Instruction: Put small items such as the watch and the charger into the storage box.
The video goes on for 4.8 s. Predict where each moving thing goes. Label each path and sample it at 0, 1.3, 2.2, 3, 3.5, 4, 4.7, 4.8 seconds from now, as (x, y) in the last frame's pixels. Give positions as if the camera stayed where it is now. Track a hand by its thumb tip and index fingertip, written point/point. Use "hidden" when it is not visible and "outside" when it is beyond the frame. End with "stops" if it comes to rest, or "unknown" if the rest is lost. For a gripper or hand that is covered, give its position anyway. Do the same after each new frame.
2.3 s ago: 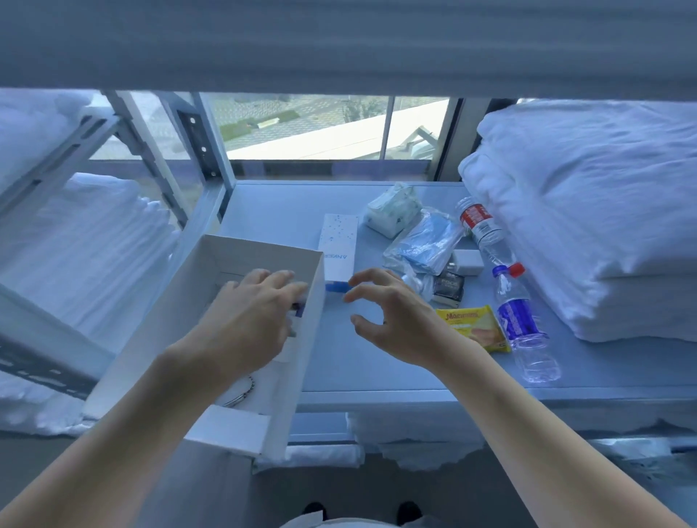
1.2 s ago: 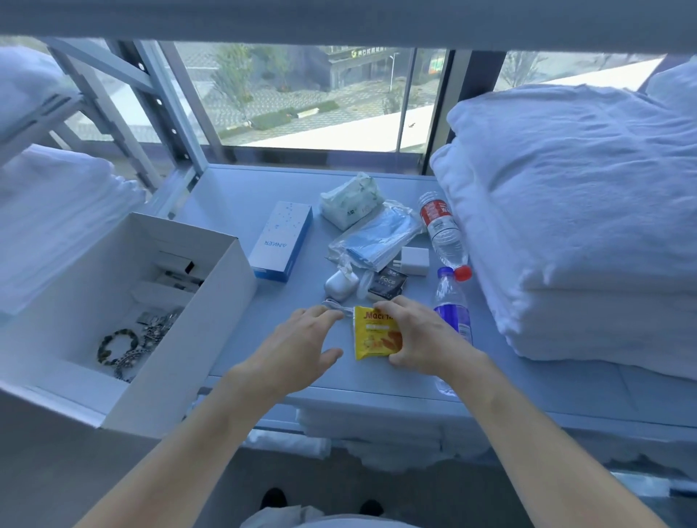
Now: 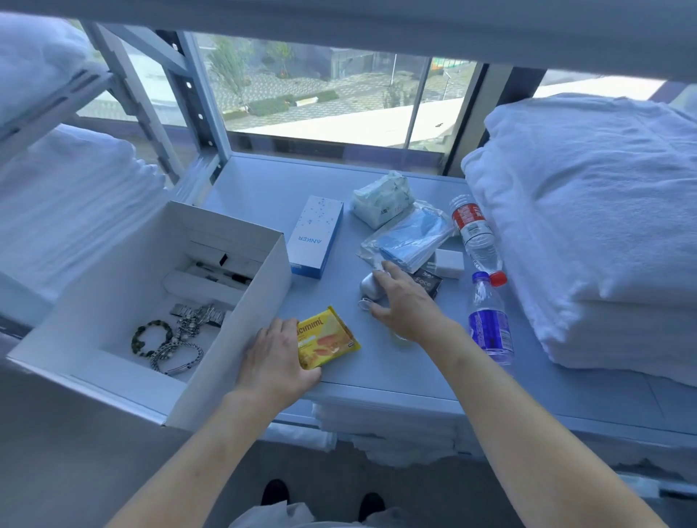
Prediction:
yellow snack packet: (320, 339) (340, 334) (323, 332) stops
white charger: (449, 263) (443, 262) (458, 283) (378, 252) (258, 242) (213, 264) (198, 299) (192, 310)
white earbud case: (371, 285) (371, 285) (383, 278) (308, 251) (158, 284) (168, 302) (149, 308) (142, 309)
left hand: (319, 366)/(300, 332) (343, 358)/(314, 320) (391, 289)/(379, 275) (314, 269)/(304, 234) (163, 302)/(163, 275) (158, 310)/(173, 299) (154, 301)/(174, 284) (144, 305)/(164, 287)
right hand: (368, 303)/(376, 273) (460, 274)/(447, 254) (461, 303)/(463, 267) (374, 272)/(381, 232) (253, 262)/(252, 217) (208, 282)/(208, 239) (192, 313)/(193, 282) (192, 320)/(189, 296)

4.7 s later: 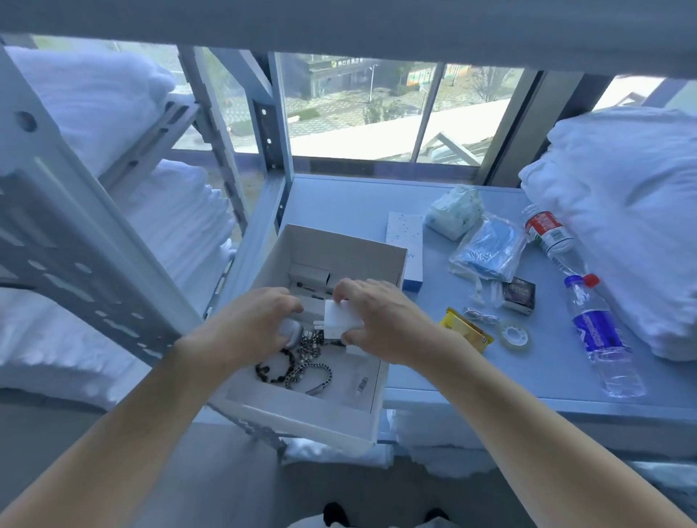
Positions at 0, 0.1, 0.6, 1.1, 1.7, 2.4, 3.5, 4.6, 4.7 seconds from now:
yellow snack packet: (466, 332) (466, 332) (466, 332) (466, 332) (466, 332) (466, 332) (469, 341) (346, 282) (326, 305)
white charger: (341, 319) (334, 330) (327, 363) (342, 375) stops
white earbud case: (289, 331) (284, 332) (280, 335) hidden hidden hidden (361, 325) stops
coiled white cable: (480, 316) (480, 316) (480, 316) (480, 316) (480, 316) hidden (476, 316) (419, 239) (398, 239)
left hand: (296, 324)/(307, 305) (289, 328)/(301, 309) (288, 330)/(299, 315) (292, 328)/(302, 313) (306, 327)/(314, 310) (415, 292)/(418, 267) (478, 366)/(444, 319) (362, 309)/(324, 260) (341, 332)/(308, 283)
right hand: (343, 332)/(339, 302) (341, 340)/(337, 316) (339, 374)/(335, 355) (356, 347)/(348, 361) (346, 326)/(335, 322) (464, 296)/(453, 272) (495, 322)/(489, 318) (440, 250)/(436, 249) (421, 252)/(416, 252)

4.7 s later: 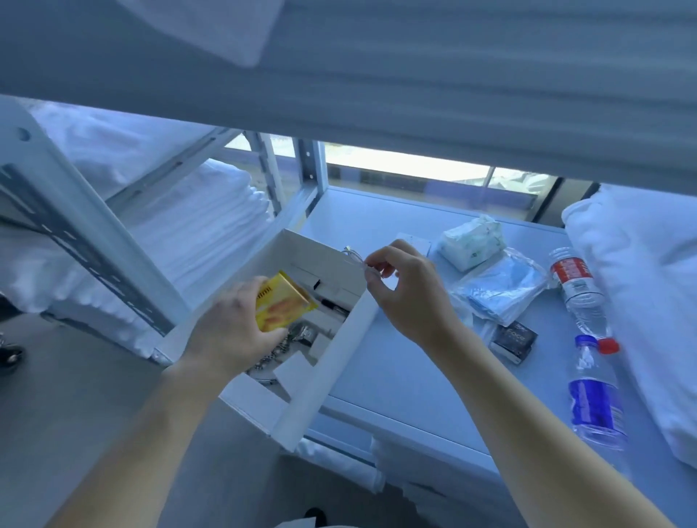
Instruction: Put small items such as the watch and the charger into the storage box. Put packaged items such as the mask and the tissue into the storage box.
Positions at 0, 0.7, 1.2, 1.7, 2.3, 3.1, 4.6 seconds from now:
yellow snack packet: (278, 304) (258, 353) (257, 352) (259, 358) stops
coiled white cable: (355, 257) (302, 298) (281, 312) hidden hidden (280, 313) (280, 313)
clear tape roll: (493, 385) (493, 385) (493, 385) (493, 385) (493, 385) (493, 385) (439, 362)
black pocket tissue pack: (514, 342) (514, 342) (514, 342) (514, 342) (514, 342) (515, 343) (513, 367)
left hand: (286, 331)/(270, 282) (239, 349)/(268, 345) (232, 346)/(261, 347) (267, 333)/(276, 315) (365, 317)/(375, 295) (508, 394)/(500, 347) (455, 381)/(442, 327)
right hand: (371, 273)/(367, 271) (315, 301)/(311, 307) (289, 312)/(292, 301) (306, 306)/(298, 288) (428, 327)/(425, 303) (516, 362)/(524, 335) (496, 336)/(474, 329)

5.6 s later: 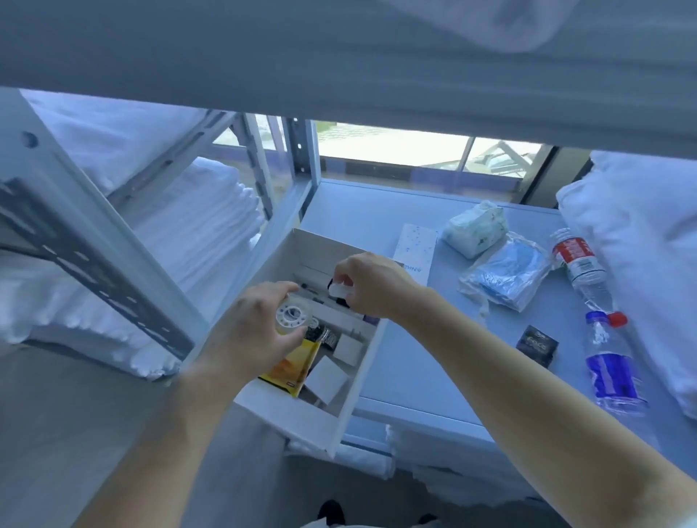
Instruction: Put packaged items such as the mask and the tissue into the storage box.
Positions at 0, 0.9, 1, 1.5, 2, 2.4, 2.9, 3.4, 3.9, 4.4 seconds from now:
clear tape roll: (290, 317) (317, 324) (327, 334) (340, 378) stops
black pocket tissue pack: (537, 346) (537, 346) (537, 346) (537, 346) (537, 346) (536, 348) (535, 350) (532, 341) (493, 319) (350, 289)
small translucent white item: (339, 291) (358, 285) hidden hidden hidden hidden hidden hidden hidden hidden
left hand: (305, 326)/(297, 283) (329, 331)/(329, 294) (337, 344)/(342, 306) (326, 346)/(336, 316) (368, 310)/(375, 279) (448, 308)/(456, 281) (502, 342)/(501, 317) (522, 346)/(505, 318) (467, 318)/(461, 303) (325, 294)/(321, 284)
right hand: (360, 289)/(343, 285) (363, 289)/(347, 289) (364, 292)/(350, 293) (369, 296)/(357, 297) (418, 296)/(401, 281) (499, 322)/(491, 301) (522, 362)/(528, 320) (516, 358)/(515, 306) (472, 342)/(468, 278) (350, 315)/(331, 255)

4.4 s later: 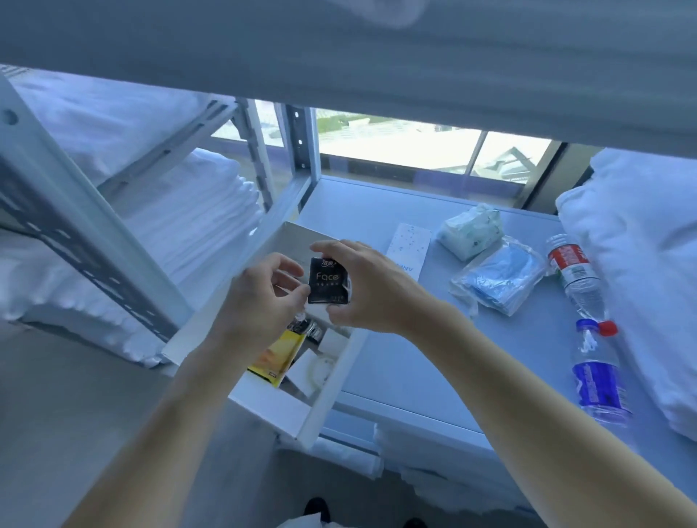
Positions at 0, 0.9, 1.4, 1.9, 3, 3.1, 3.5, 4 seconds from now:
black pocket tissue pack: (329, 281) (316, 375) (311, 385) (316, 380) stops
bag of blue face masks: (502, 275) (502, 275) (502, 275) (502, 275) (502, 275) (502, 274) (491, 311) (474, 328)
left hand: (307, 286)/(303, 275) (284, 321)/(287, 317) (283, 321)/(289, 317) (290, 300)/(294, 283) (445, 321)/(446, 301) (449, 333)/(448, 312) (486, 356)/(461, 314) (487, 375)/(458, 309)
right hand: (330, 308)/(315, 247) (328, 366)/(315, 346) (322, 380)/(317, 348) (313, 345)/(319, 324) (485, 315)/(490, 276) (488, 318)/(488, 284) (486, 360)/(474, 325) (516, 373)/(478, 302)

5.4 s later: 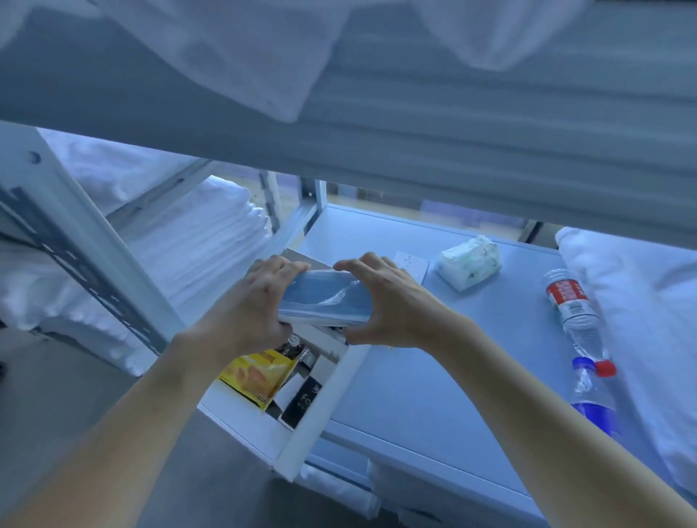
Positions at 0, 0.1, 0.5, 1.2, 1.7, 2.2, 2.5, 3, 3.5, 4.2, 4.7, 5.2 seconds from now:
bag of blue face masks: (323, 297) (316, 295) (311, 294) (308, 317) (306, 315) (321, 319) stops
white and blue carton: (411, 268) (411, 268) (411, 268) (411, 268) (411, 268) (411, 268) (411, 268) (411, 268) (400, 287) (421, 320) (416, 345) (416, 346)
green-patterned white tissue pack: (469, 262) (469, 262) (469, 262) (469, 262) (469, 262) (469, 262) (469, 262) (469, 262) (469, 262) (469, 262) (470, 263) (470, 277)
left hand: (286, 322)/(306, 265) (281, 318)/(301, 262) (282, 314)/(309, 266) (286, 335)/(311, 301) (282, 342)/(308, 309) (299, 323)/(317, 282) (331, 300)/(339, 261) (420, 319)/(417, 283) (460, 321)/(441, 279) (440, 353)/(425, 313) (431, 381)/(414, 336) (431, 383)/(413, 339)
right hand: (344, 332)/(336, 266) (331, 327)/(328, 265) (303, 319)/(311, 271) (330, 339)/(327, 334) (334, 352)/(325, 332) (326, 335)/(324, 292) (349, 329)/(354, 286) (452, 350)/(454, 307) (520, 387)/(520, 345) (506, 346)/(503, 309) (460, 305)/(456, 259) (472, 327)/(466, 302)

